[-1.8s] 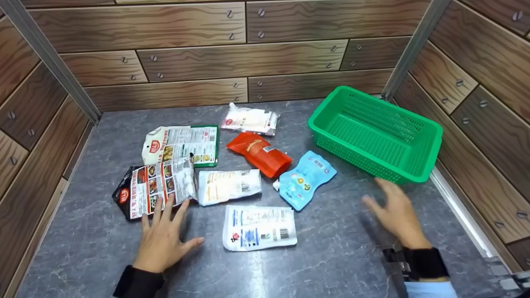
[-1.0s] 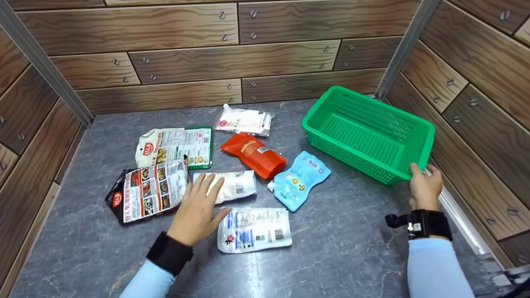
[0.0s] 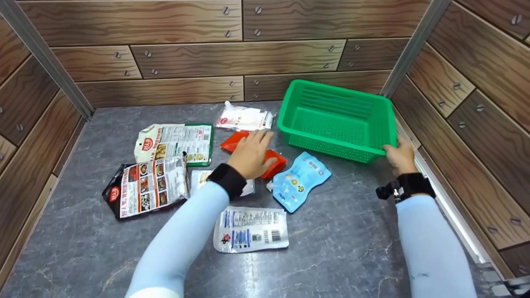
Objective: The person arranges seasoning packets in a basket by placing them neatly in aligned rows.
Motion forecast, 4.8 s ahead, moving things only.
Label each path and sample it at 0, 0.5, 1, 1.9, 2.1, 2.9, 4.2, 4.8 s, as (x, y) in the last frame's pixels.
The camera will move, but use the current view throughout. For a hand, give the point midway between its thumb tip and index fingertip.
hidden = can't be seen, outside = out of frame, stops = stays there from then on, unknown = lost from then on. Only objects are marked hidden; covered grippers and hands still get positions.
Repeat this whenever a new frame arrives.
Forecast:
black and red seasoning packet: (149, 187) (149, 187) (149, 187) (149, 187) (149, 187) (153, 187) (175, 165) (219, 162)
left hand: (282, 150) (288, 145) (288, 154) (199, 153) (154, 163) (132, 190) (176, 145) (219, 144)
right hand: (393, 143) (386, 135) (386, 140) (360, 135) (319, 153) (278, 188) (245, 195) (238, 177)

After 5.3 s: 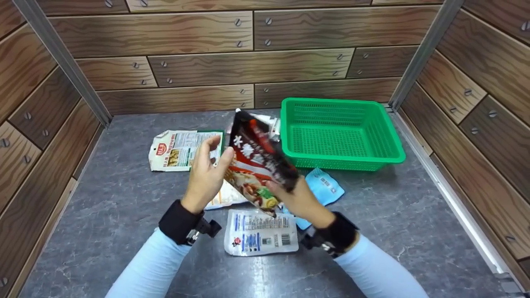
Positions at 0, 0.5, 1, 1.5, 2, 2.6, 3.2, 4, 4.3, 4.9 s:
black and red seasoning packet: (258, 163) (296, 173) (332, 154) (369, 114) (389, 100) (378, 115) (375, 125) (384, 131) stops
left hand: (237, 148) (273, 182) (279, 163) (300, 154) (309, 160) (312, 167) (314, 174) (315, 176) (312, 169) (235, 144)
right hand: (274, 175) (312, 178) (345, 163) (380, 126) (398, 113) (390, 130) (390, 140) (406, 134) (415, 128) (362, 130)

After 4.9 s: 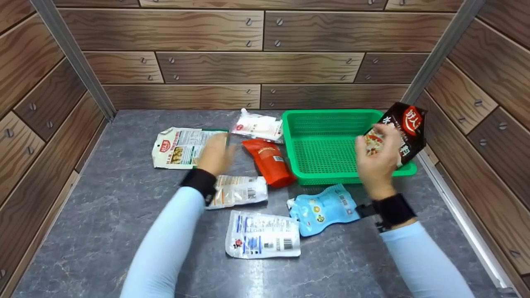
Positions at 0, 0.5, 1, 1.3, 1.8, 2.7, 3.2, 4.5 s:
white and green seasoning packet: (186, 148) (186, 148) (189, 149) (189, 148) (192, 148) (171, 149) (174, 149) (218, 147)
left hand: (240, 145) (180, 150) (166, 160) (170, 162) (176, 166) (159, 153) (173, 153) (209, 142)
right hand: (371, 137) (288, 190) (269, 210) (267, 209) (262, 209) (253, 213) (257, 214) (282, 181)

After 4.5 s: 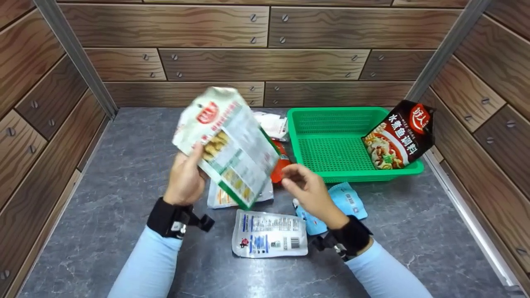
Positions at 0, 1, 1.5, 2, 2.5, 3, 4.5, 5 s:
white and green seasoning packet: (229, 147) (284, 206) (284, 210) (292, 199) (290, 165) (270, 162) (323, 171) (357, 130)
left hand: (216, 141) (279, 182) (276, 180) (265, 171) (290, 204) (264, 190) (280, 185) (291, 170)
right hand: (290, 180) (318, 184) (312, 191) (314, 184) (304, 171) (286, 178) (346, 164) (379, 129)

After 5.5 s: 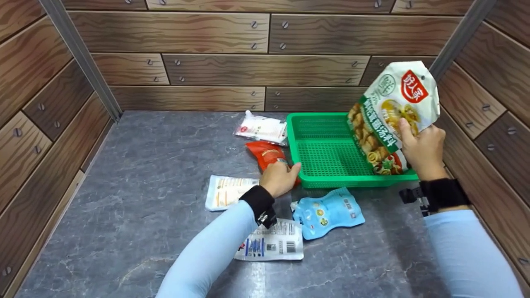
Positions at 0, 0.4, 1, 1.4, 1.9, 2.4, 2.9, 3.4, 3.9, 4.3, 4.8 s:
white and green seasoning packet: (393, 118) (393, 128) (385, 137) stops
white and pink spouted pouch: (262, 128) (262, 128) (262, 128) (262, 128) (262, 128) (262, 128) (262, 128) (262, 128) (266, 124) (253, 125) (229, 131)
left hand: (302, 174) (305, 177) (306, 178) (307, 179) (307, 179) (290, 164) (248, 141) (256, 141) (259, 141) (248, 145) (225, 154)
right hand: (408, 124) (406, 144) (397, 154) (399, 150) (411, 141) (403, 152) (325, 206) (307, 220) (307, 220) (301, 221) (296, 221)

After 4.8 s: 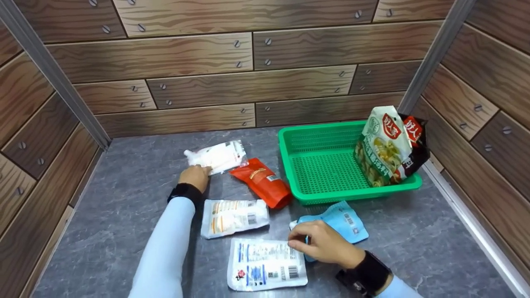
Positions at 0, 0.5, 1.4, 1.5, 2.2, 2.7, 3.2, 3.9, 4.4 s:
white and pink spouted pouch: (218, 156) (205, 166) (199, 177) (197, 182) (183, 219) (184, 223) (178, 233) (202, 263) (262, 291)
left hand: (218, 176) (209, 184) (203, 194) (204, 200) (191, 228) (187, 232) (185, 234) (209, 251) (268, 267)
right hand: (296, 245) (298, 245) (294, 247) (294, 248) (292, 257) (294, 257) (293, 260) (289, 253) (303, 225)

